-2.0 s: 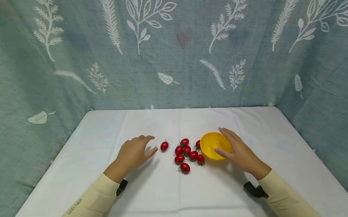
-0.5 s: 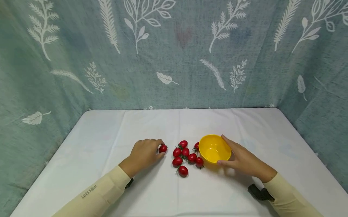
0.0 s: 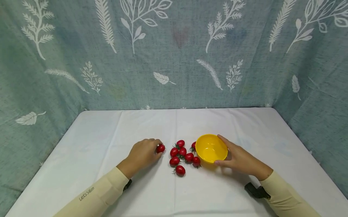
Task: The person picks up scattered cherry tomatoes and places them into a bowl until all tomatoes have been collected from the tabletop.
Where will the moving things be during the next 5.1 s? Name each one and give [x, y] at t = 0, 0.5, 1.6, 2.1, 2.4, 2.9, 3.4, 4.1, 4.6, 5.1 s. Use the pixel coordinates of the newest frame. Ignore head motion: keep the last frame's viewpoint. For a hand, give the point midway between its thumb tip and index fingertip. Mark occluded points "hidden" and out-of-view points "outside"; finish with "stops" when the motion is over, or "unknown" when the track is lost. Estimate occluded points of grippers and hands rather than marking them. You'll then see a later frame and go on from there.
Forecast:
red cherry tomato: [160, 148] [168, 143] [192, 142] [201, 142] [204, 144] [209, 146] [212, 149] [213, 151] stops
left hand: [156, 149] [162, 144] [187, 143] [195, 143] [198, 144] [203, 147] [207, 150] [207, 153] [207, 150] [194, 141]

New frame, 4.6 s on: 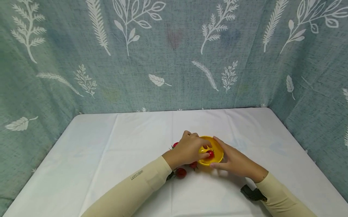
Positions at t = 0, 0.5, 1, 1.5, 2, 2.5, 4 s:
left hand: [203, 152] [190, 143] [185, 144] [186, 149] [185, 150] [185, 152] [184, 147]

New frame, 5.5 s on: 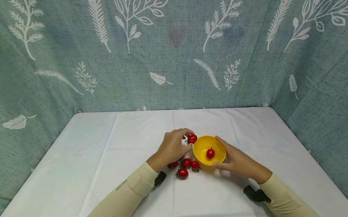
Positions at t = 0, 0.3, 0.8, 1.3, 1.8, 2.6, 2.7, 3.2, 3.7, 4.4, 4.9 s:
red cherry tomato: [192, 139] [193, 139] [197, 141] [203, 146] [205, 148] [205, 150] [205, 150] stops
left hand: [187, 139] [188, 139] [192, 142] [197, 147] [199, 149] [200, 150] [200, 150] [196, 147] [181, 144] [172, 144] [170, 146]

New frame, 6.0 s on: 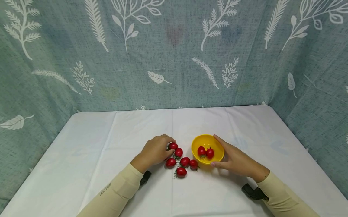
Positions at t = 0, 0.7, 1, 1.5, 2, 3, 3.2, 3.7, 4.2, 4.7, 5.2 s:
red cherry tomato: [173, 146] [176, 142] [181, 139] [193, 140] [202, 143] [205, 147] stops
left hand: [169, 147] [172, 142] [176, 140] [188, 140] [196, 143] [201, 147] [200, 147] [195, 148] [179, 153] [165, 154] [162, 156]

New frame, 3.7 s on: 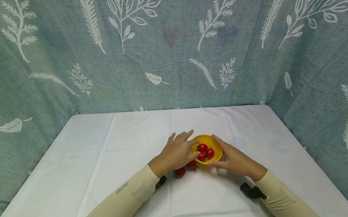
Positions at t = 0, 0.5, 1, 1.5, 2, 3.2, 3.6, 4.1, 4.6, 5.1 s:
red cherry tomato: [166, 155] [166, 155] [166, 155] [164, 156] [163, 156] [193, 143] [201, 146] [202, 147] [200, 148] [198, 149]
left hand: [193, 148] [177, 153] [163, 155] [160, 156] [159, 156] [189, 144] [196, 146] [198, 148] [196, 147] [182, 149]

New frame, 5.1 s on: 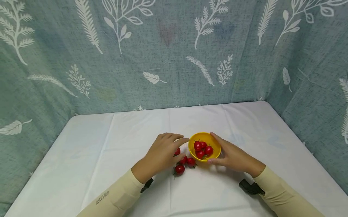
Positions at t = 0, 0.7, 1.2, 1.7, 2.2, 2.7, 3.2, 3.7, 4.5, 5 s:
red cherry tomato: [169, 161] [169, 161] [169, 161] [169, 161] [170, 153] [182, 146] [196, 144] [202, 146] stops
left hand: [181, 147] [163, 158] [163, 160] [162, 160] [164, 153] [175, 146] [190, 144] [196, 145] [198, 146] [198, 146]

